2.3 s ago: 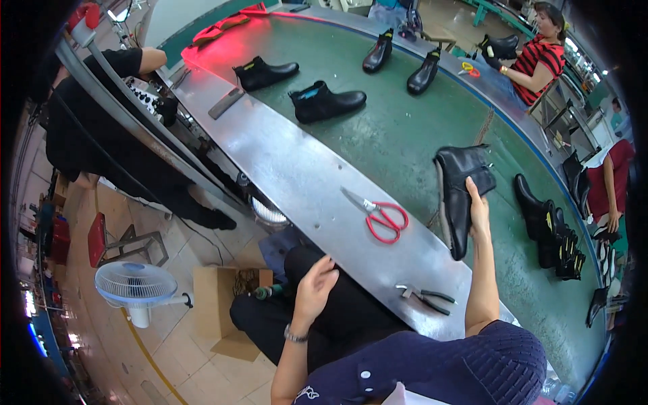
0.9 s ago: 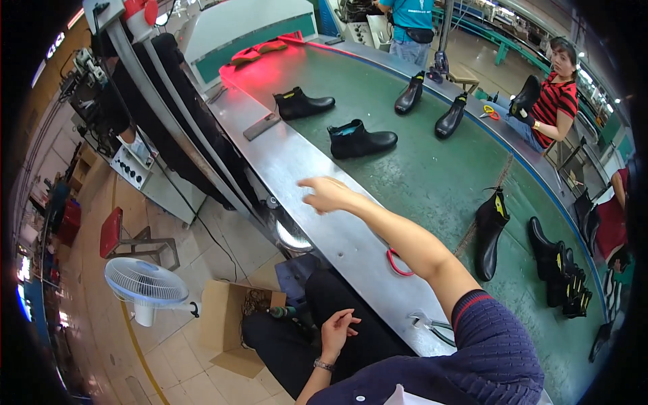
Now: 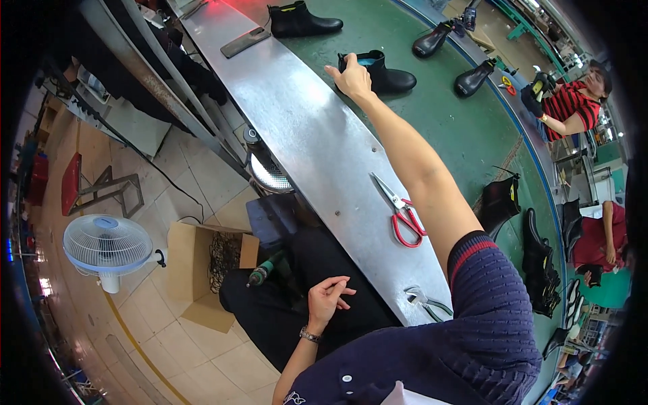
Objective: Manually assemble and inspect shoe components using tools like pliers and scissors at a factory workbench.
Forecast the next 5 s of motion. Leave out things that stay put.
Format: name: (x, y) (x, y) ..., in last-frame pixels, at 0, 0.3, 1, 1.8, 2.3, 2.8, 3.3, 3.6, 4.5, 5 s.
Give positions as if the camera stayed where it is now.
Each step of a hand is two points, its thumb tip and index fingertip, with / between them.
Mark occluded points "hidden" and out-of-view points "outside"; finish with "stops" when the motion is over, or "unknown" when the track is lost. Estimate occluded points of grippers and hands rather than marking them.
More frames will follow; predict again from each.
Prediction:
black leather ankle boot with blue last: (379, 77) (376, 83) (346, 247) (289, 308) (289, 306) (296, 312) (298, 317) (332, 336) (260, 353) (280, 323)
green-handled lasting pliers: (425, 302) (425, 302) (425, 302) (425, 302) (425, 302) (425, 302) (425, 302) (425, 302) (425, 298) (407, 323)
thin black tie: hidden hidden (313, 289) (283, 320) (302, 326) hidden hidden hidden (233, 330) (259, 295)
left hand: (342, 282)/(348, 278) (347, 282)/(351, 276) (343, 295)/(328, 260) (303, 327)/(291, 308) (317, 328)/(296, 301) (324, 341)/(274, 296) (318, 349)/(279, 305) (326, 353)/(308, 312) (241, 343)/(254, 330) (267, 321)/(266, 297)
right hand: (328, 70)/(347, 61) (376, 63)/(381, 66) (450, 40)/(444, 26) (344, 254)/(336, 255) (318, 341)/(306, 293) (333, 337)/(316, 312) (339, 343)/(320, 318) (345, 351)/(318, 325) (425, 301)/(429, 278) (413, 308)/(397, 296)

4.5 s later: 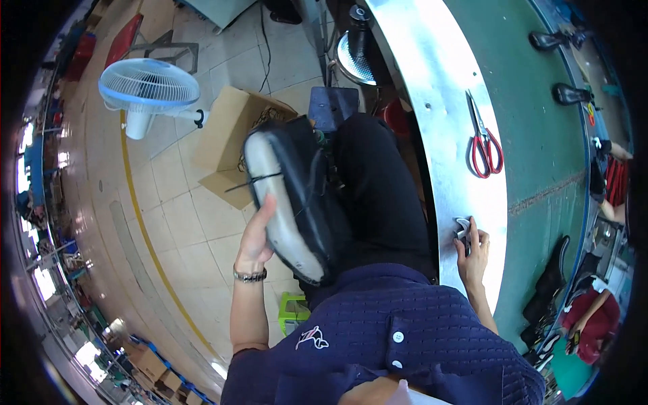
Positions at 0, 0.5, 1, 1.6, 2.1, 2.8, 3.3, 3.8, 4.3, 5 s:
black leather ankle boot with blue last: (292, 200) (329, 179) (327, 177) (322, 175) (324, 177) (326, 180) (324, 180) (323, 178) (339, 169) (341, 183)
green-handled lasting pliers: (465, 234) (465, 234) (342, 151) (336, 141) (349, 140) (325, 63) (326, 120) (357, 111) (393, 172) (388, 183)
thin black tie: (261, 178) (314, 141) (320, 147) (316, 153) (316, 155) (317, 155) (314, 154) (310, 145) hidden hidden
left hand: (264, 194)/(283, 188) (314, 169)/(316, 153) (307, 121)/(305, 105) (298, 128)/(298, 114) (299, 140)/(303, 126) (299, 145)/(306, 128) (296, 139)/(299, 128) (313, 176)/(297, 143) (345, 227)/(311, 154) (327, 258)/(309, 159)
right hand: (459, 241)/(473, 219) (470, 223)/(450, 211) (351, 168)/(348, 123) (346, 166)/(342, 115) (359, 169)/(346, 113) (339, 114)/(336, 39) (352, 143)/(325, 88) (370, 140)/(355, 74) (355, 237)/(363, 168) (356, 238)/(363, 180)

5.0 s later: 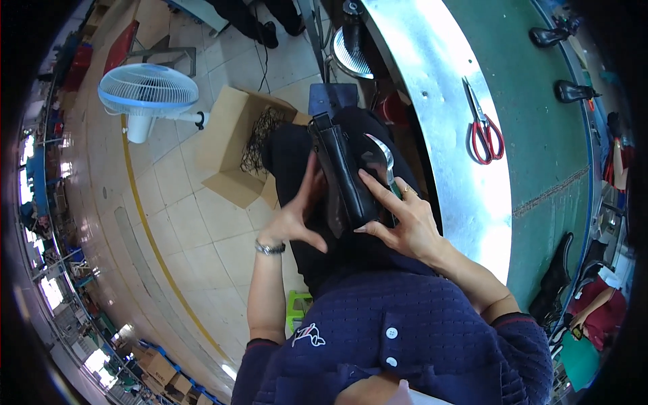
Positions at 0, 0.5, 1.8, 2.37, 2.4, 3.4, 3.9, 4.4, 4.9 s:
black leather ankle boot with blue last: (343, 176) (362, 183) (337, 190) (349, 217) (352, 221) (331, 187) (344, 205) (363, 177) (331, 172)
green-handled lasting pliers: (388, 172) (405, 172) (466, 198) stops
left hand: (332, 250)/(311, 155) (359, 183)/(345, 122) (317, 169)/(334, 137) (341, 240)/(316, 132) (347, 254)/(314, 132) (295, 166)/(310, 143) (363, 250)/(318, 176) (373, 274)/(333, 179) (331, 180)/(318, 157)
right hand: (360, 229)/(364, 171) (392, 219)/(388, 172) (346, 195)/(327, 131) (368, 270)/(376, 148) (372, 279)/(379, 154) (348, 245)/(347, 182) (366, 254)/(364, 211) (390, 188)/(393, 145) (370, 115)/(370, 101)

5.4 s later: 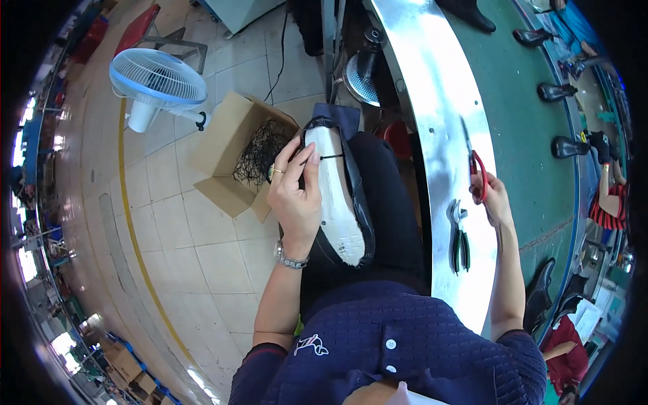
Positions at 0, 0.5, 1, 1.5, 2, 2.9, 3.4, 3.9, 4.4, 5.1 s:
black leather ankle boot with blue last: (337, 192) (335, 193) (333, 194) (359, 189) (368, 117) (378, 118) (375, 121) (372, 119) stops
green-handled lasting pliers: (459, 235) (459, 235) (459, 235) (459, 235) (467, 224) (416, 93) (415, 92) (407, 25) (418, 59) (391, 66)
red-handled scissors: (475, 167) (366, 226) (388, 218) (477, 156) (469, 144) stops
thin black tie: (328, 157) (324, 160) (127, 220) hidden hidden hidden hidden hidden hidden hidden
left hand: (317, 159)/(311, 148) (315, 164)/(312, 167) (135, 239)/(134, 225) (373, 201)/(382, 168) (377, 95)/(365, 87) (380, 151)/(363, 89) (382, 149)/(379, 106) (376, 138)/(376, 107) stops
right hand: (472, 181)/(471, 177) (384, 225)/(362, 257) (378, 227)/(378, 244) (473, 179)/(482, 168) (451, 240)/(464, 225) (419, 150)/(411, 114) (442, 148)/(423, 111) (421, 100)/(415, 61) (429, 113)/(421, 76) (419, 127)/(414, 91)

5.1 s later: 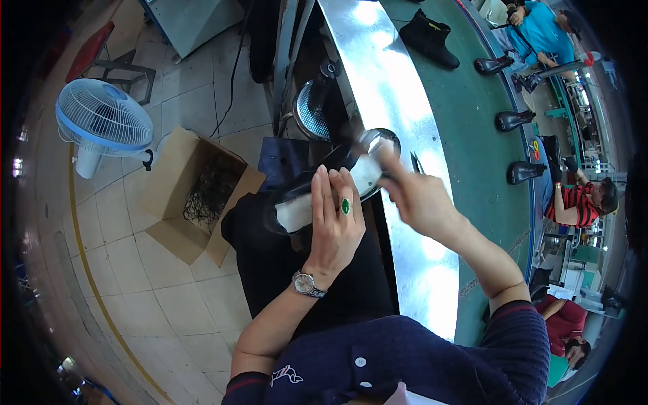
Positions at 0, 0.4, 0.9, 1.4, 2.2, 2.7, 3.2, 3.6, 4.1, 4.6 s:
black leather ankle boot with blue last: (334, 184) (339, 180) (332, 182) (336, 180) (332, 199) (332, 237) (271, 261) (284, 254) (287, 256) (294, 264)
green-handled lasting pliers: (377, 162) (374, 209) (374, 204) (352, 189) (332, 184) (392, 214) (304, 240) (297, 301) (308, 301) (288, 232)
left hand: (340, 197)/(340, 170) (319, 186)/(313, 155) (319, 213)/(316, 176) (324, 205)/(320, 186) (311, 226)/(268, 180) (307, 273)/(247, 218) (249, 277)/(247, 279) (265, 289)/(262, 283) (264, 253)/(281, 234) (282, 258)/(270, 220)
right hand: (384, 188)/(380, 149) (378, 224)/(356, 195) (387, 228)/(369, 189) (362, 204)/(356, 150) (337, 221)/(332, 164) (394, 233)/(391, 197) (319, 251)/(299, 216) (334, 308)/(289, 279) (343, 300)/(295, 285) (319, 227)/(269, 211)

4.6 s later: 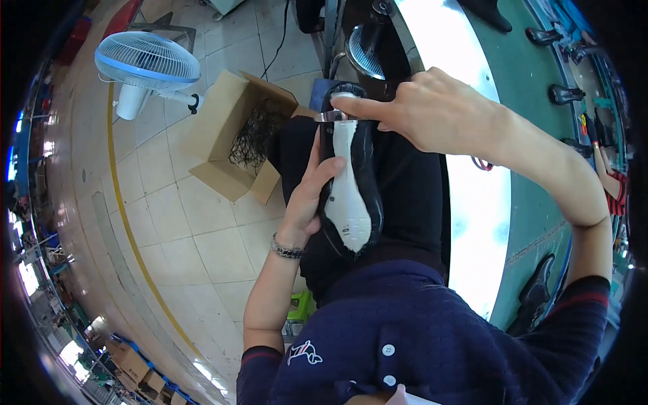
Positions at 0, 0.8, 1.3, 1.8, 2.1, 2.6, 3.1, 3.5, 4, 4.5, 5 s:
black leather ankle boot with blue last: (350, 172) (358, 173) (359, 171) (354, 176) (352, 182) (386, 184) (394, 217) (385, 211) (390, 207) (392, 197) (392, 203)
green-handled lasting pliers: (352, 115) (347, 181) (348, 216) (335, 172) (413, 131) (457, 228) (448, 255) (439, 237) (452, 240) (485, 195) (490, 215)
left hand: (340, 158)/(326, 128) (338, 190)/(343, 168) (331, 201)/(348, 180) (347, 203)/(329, 161) (356, 169)/(347, 142) (375, 240)/(350, 139) (406, 195)/(388, 171) (391, 180)/(381, 164) (392, 173)/(384, 160) (394, 162)/(387, 157) (399, 176)/(387, 172)
right hand: (383, 123)/(330, 100) (386, 176)/(334, 147) (397, 201)/(343, 179) (376, 168)/(321, 137) (402, 142)/(383, 108) (438, 226)/(425, 228) (421, 246)/(441, 274) (413, 242)/(450, 244) (412, 231)/(442, 252) (479, 204)/(485, 187) (406, 231)/(402, 198)

